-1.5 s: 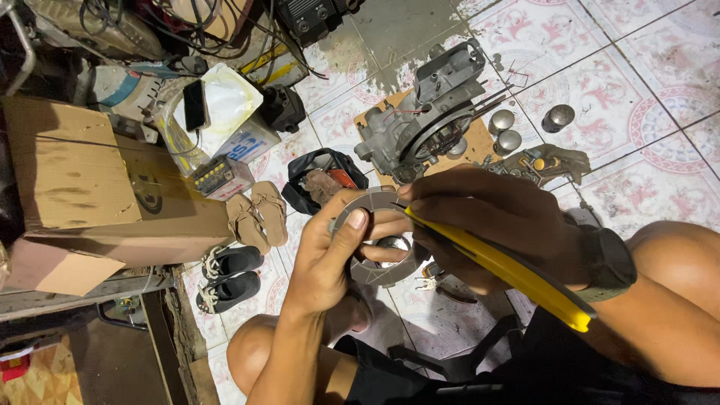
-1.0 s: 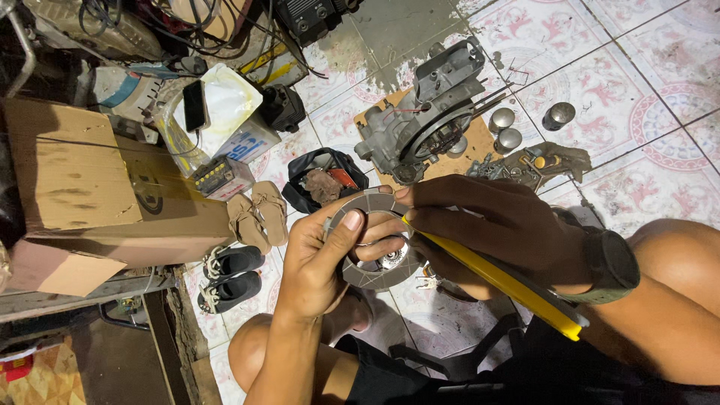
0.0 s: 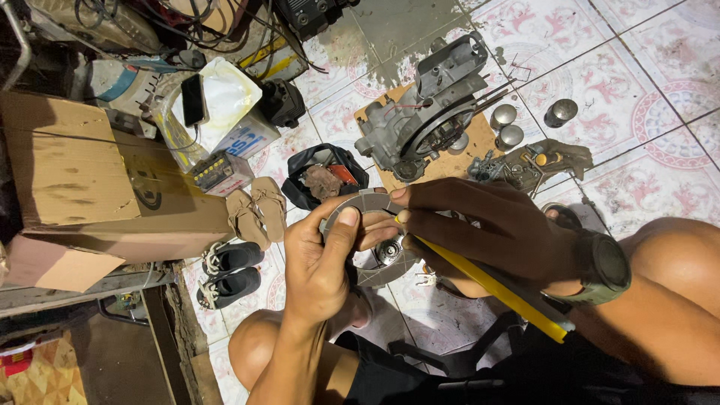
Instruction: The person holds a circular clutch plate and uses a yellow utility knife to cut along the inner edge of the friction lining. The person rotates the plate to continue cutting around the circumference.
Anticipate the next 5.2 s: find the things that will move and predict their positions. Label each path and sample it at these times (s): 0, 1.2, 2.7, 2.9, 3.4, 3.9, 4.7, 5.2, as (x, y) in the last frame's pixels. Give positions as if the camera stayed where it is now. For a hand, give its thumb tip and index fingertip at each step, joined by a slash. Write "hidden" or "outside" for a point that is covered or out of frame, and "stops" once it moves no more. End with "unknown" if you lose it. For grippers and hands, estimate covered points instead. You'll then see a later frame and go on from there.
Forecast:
yellow utility knife: (481, 276) (483, 279) (471, 279) (467, 280) (466, 278) (473, 268) (476, 283) (465, 281)
left hand: (353, 217)/(377, 207) (357, 220)/(379, 210) (350, 222)/(367, 217) (351, 224)/(364, 219) (351, 224)/(368, 220) (364, 225)/(380, 219) (354, 227)/(371, 217) (352, 227)/(370, 221)
right hand: (410, 246)/(411, 227) (414, 253)/(414, 225) (400, 250)/(401, 226) (397, 247)/(404, 226) (397, 246)/(401, 228) (408, 248)/(405, 215) (404, 255)/(401, 232) (394, 249)/(399, 231)

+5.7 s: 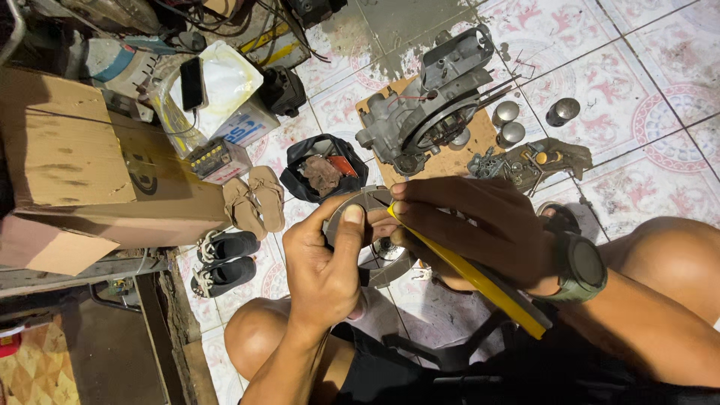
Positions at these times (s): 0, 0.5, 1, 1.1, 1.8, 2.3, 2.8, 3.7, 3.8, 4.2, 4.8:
yellow utility knife: (467, 270) (466, 269) (476, 276) (480, 278) (476, 272) (482, 277) (490, 278) (492, 273) (499, 279) (491, 271) (498, 270)
right hand: (398, 237)/(407, 218) (398, 239)/(404, 217) (405, 242)/(407, 221) (408, 245)/(411, 224) (404, 244)/(408, 216) (413, 246)/(409, 220) (421, 251)/(414, 222) (420, 249)/(416, 221) (415, 239)/(416, 227) stops

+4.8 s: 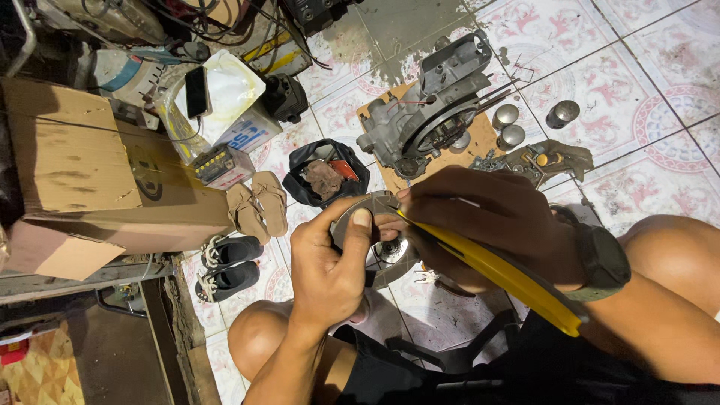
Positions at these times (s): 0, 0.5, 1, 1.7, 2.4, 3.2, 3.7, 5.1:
yellow utility knife: (489, 267) (493, 263) (497, 256) (491, 265) (489, 265) (550, 243) (520, 252) (505, 249)
left hand: (366, 216)/(382, 211) (367, 219)/(379, 214) (373, 217)/(390, 212) (370, 217)/(384, 212) (367, 215)/(382, 208) (369, 226)/(392, 225) (366, 217)/(390, 214) (379, 216)/(394, 218)
right hand: (409, 237)/(411, 216) (413, 240)/(411, 210) (421, 238)/(416, 208) (415, 241)/(414, 215) (420, 247)/(420, 220) (454, 221)/(430, 193) (429, 242)/(424, 207) (428, 250)/(418, 205)

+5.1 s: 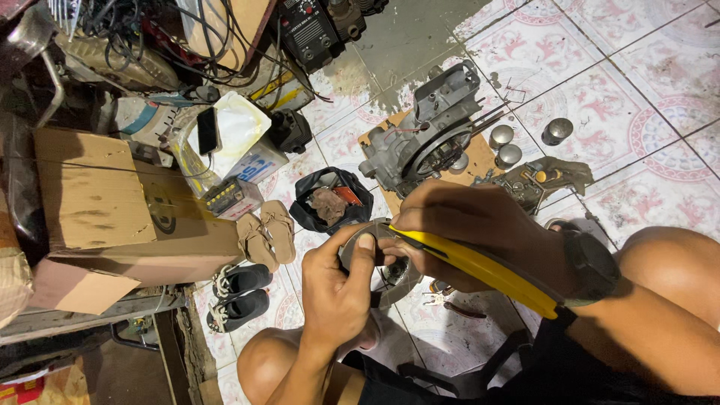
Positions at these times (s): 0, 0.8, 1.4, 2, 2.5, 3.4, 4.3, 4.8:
ring-shaped clutch plate: (380, 263) (384, 262) (386, 262) (373, 261) (378, 262) (372, 239) (384, 251) (394, 252)
yellow utility knife: (478, 267) (479, 262) (476, 252) (475, 278) (475, 276) (461, 225) (465, 209) (474, 200)
left hand: (370, 241)/(386, 242) (374, 240)/(392, 241) (376, 239)/(393, 240) (362, 239)/(380, 237) (365, 240)/(381, 249) (346, 228)/(367, 213) (365, 218)/(387, 228) (355, 221)/(391, 249)
right hand: (412, 270)/(398, 230) (418, 258)/(406, 242) (420, 254)/(403, 237) (407, 265)/(398, 243) (411, 266)/(396, 236) (411, 205)/(395, 191) (403, 229)/(392, 198) (410, 222)/(397, 192)

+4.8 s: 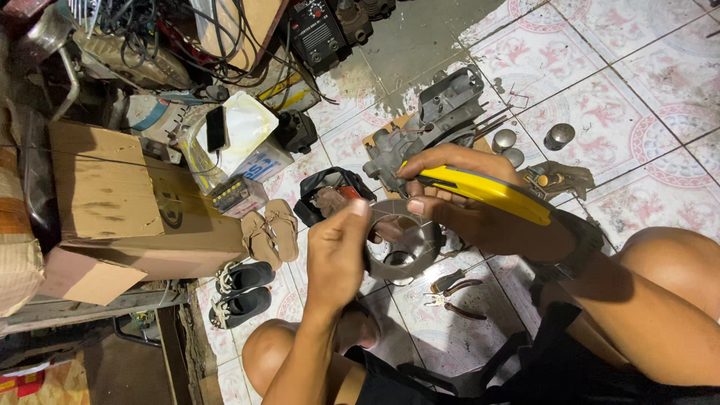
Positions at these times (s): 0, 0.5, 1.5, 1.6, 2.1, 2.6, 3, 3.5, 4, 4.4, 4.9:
ring-shaped clutch plate: (399, 239) (403, 237) (401, 221) (401, 222) (388, 218) (387, 217) (386, 219) (387, 225) stops
yellow utility knife: (477, 189) (482, 184) (522, 192) (505, 208) (457, 249) (436, 261) (436, 264) (446, 262) (432, 273) (428, 275) (430, 283)
left hand: (363, 208)/(396, 237) (353, 204)/(433, 230) (353, 202)/(422, 184) (358, 211)/(410, 188) (347, 211)/(397, 171) (348, 198)/(404, 166) (351, 202)/(407, 165) (349, 206)/(406, 169) (343, 195)/(412, 170) (345, 196)/(412, 170) (354, 194)/(415, 172)
right hand: (415, 209)/(404, 182) (417, 202)/(406, 175) (458, 182)/(439, 156) (437, 199)/(422, 179) (399, 238)/(397, 212) (383, 247)/(380, 222) (381, 250)/(378, 223) (376, 253)/(376, 226) (372, 254)/(370, 231) (369, 256)/(367, 232) (374, 259)/(372, 239)

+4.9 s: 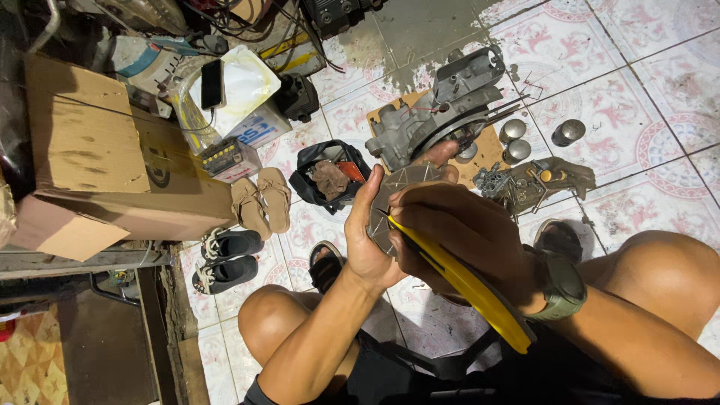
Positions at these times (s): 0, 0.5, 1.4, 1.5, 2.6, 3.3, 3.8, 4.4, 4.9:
yellow utility knife: (462, 277) (463, 284) (470, 297) (472, 298) (473, 285) (470, 284) (470, 292) (474, 303) (477, 302)
left hand: (379, 170)/(449, 152) (380, 171)/(450, 158) (382, 172)/(453, 163) (382, 172)/(453, 163) (377, 177)/(450, 172) (381, 178)/(442, 173) (380, 173)/(454, 161) stops
right hand: (399, 244)/(400, 223) (398, 251)/(399, 227) (403, 254)/(404, 240) (406, 253)/(405, 242) (396, 249)/(397, 229) (396, 245)/(398, 222) (399, 250)/(398, 230) (398, 254)/(401, 242) (401, 253)/(397, 242)

